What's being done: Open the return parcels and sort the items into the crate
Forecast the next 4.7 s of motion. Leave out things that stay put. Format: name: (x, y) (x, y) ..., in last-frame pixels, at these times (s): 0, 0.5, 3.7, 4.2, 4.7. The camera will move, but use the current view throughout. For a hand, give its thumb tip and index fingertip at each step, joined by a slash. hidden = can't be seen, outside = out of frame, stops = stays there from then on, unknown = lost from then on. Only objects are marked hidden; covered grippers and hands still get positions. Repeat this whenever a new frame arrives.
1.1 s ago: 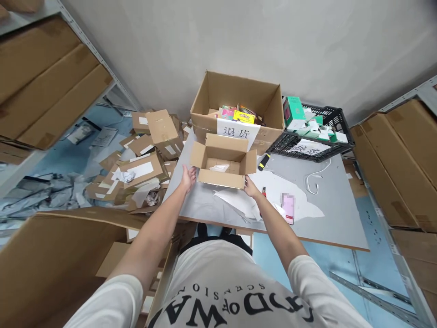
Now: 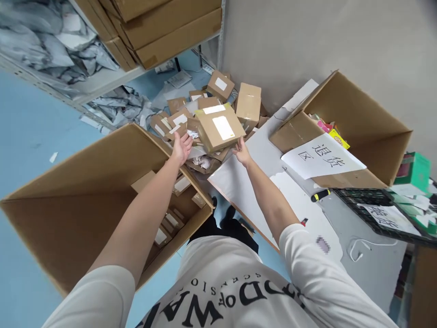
small taped cardboard parcel: hidden hidden (87, 247) (161, 253) (276, 224)
left hand: (173, 133)/(188, 132) (134, 180)/(149, 172) (60, 269)/(65, 242) (137, 267)/(149, 226) (265, 226)/(261, 203)
right hand: (230, 150)/(241, 134) (203, 166)/(207, 149) (94, 251)/(100, 224) (169, 275)/(188, 232) (285, 243)/(289, 221)

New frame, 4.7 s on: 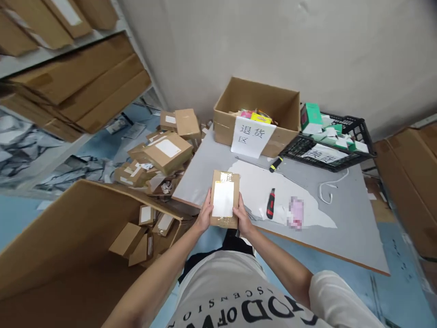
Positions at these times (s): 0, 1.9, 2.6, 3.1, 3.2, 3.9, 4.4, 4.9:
small taped cardboard parcel: (225, 199) (253, 182) (250, 185) (250, 185) (250, 185) (246, 185) stops
left hand: (213, 204)/(211, 189) (238, 157)/(244, 167) unknown
right hand: (234, 209)/(238, 192) (284, 195)/(269, 194) (277, 185)/(272, 182) unknown

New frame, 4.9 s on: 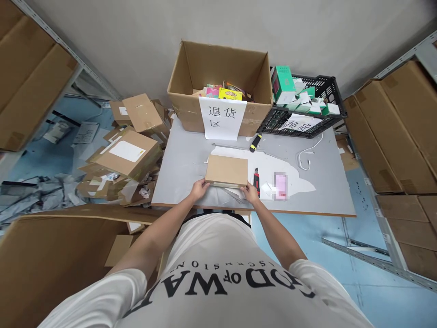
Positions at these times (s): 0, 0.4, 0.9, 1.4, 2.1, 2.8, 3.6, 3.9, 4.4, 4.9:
left hand: (212, 183)/(212, 180) (209, 171)/(209, 169) (211, 173)/(210, 169) (211, 183)/(210, 174) (211, 175)/(210, 170) (211, 177)/(208, 169) (209, 180)/(209, 175) (208, 170)/(208, 169) (211, 171)/(209, 165) (213, 175)/(216, 170)

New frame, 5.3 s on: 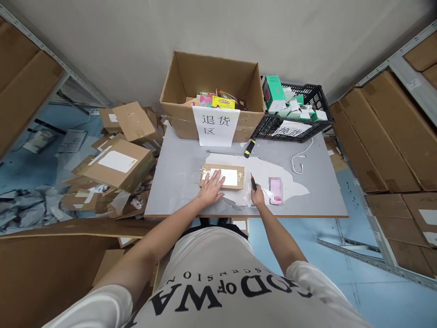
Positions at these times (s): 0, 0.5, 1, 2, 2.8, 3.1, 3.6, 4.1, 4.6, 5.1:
red and black utility knife: (253, 184) (250, 187) (249, 186) (251, 197) (262, 205) (199, 209) (150, 199) (160, 178) (217, 182) (273, 186)
left hand: (223, 194)/(225, 178) (228, 191)/(226, 172) (230, 191)/(227, 173) (230, 190)/(226, 172) (217, 192)/(222, 184) (214, 197)/(220, 185) stops
right hand: (253, 192)/(256, 185) (253, 193)/(256, 183) (255, 192)/(255, 184) (256, 207)/(254, 196) (269, 205)/(271, 193) (244, 189)/(240, 176) (225, 181)/(216, 174) (227, 179)/(215, 173) (252, 179)/(239, 175) (285, 185)/(271, 181)

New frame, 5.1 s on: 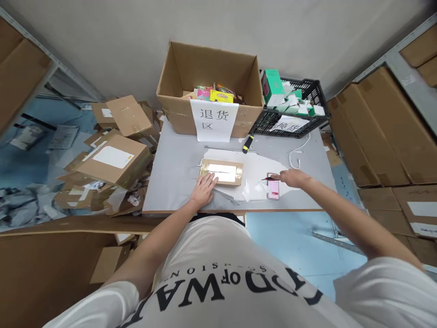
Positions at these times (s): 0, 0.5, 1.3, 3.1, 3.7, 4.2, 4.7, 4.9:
red and black utility knife: (274, 178) (268, 179) (256, 181) hidden (218, 157) (259, 165) (255, 183) (253, 182)
left hand: (213, 194)/(218, 178) (215, 189)/(217, 178) (199, 154)/(207, 160) (201, 167)/(211, 168) (215, 184)/(216, 181) (221, 187)/(214, 162) (221, 187)/(221, 161) (219, 187)/(220, 161)

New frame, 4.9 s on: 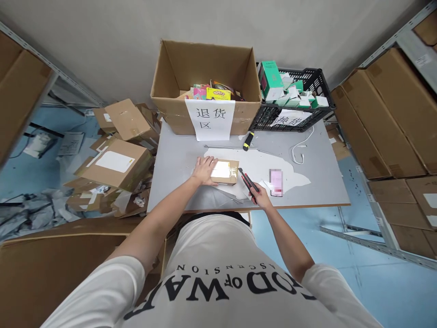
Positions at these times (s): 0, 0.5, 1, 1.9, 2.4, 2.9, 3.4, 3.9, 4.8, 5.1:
red and black utility knife: (248, 183) (248, 191) (251, 200) (251, 181) (241, 186) stops
left hand: (219, 187)/(220, 161) (218, 186)/(219, 161) (218, 187)/(219, 161) (217, 196)/(217, 177) (218, 199)/(217, 178) (217, 201)/(218, 178) (210, 191)/(210, 173) (195, 183)/(202, 162) (199, 174)/(204, 165) (215, 178)/(213, 177)
right hand: (250, 188)/(248, 184) (252, 198)/(248, 193) (253, 202)/(251, 197) (249, 189)/(253, 181) (222, 173)/(221, 159) (221, 162)/(223, 161) (228, 156)/(228, 148) (213, 183)/(214, 173) (225, 184)/(218, 180) (221, 174)/(220, 177)

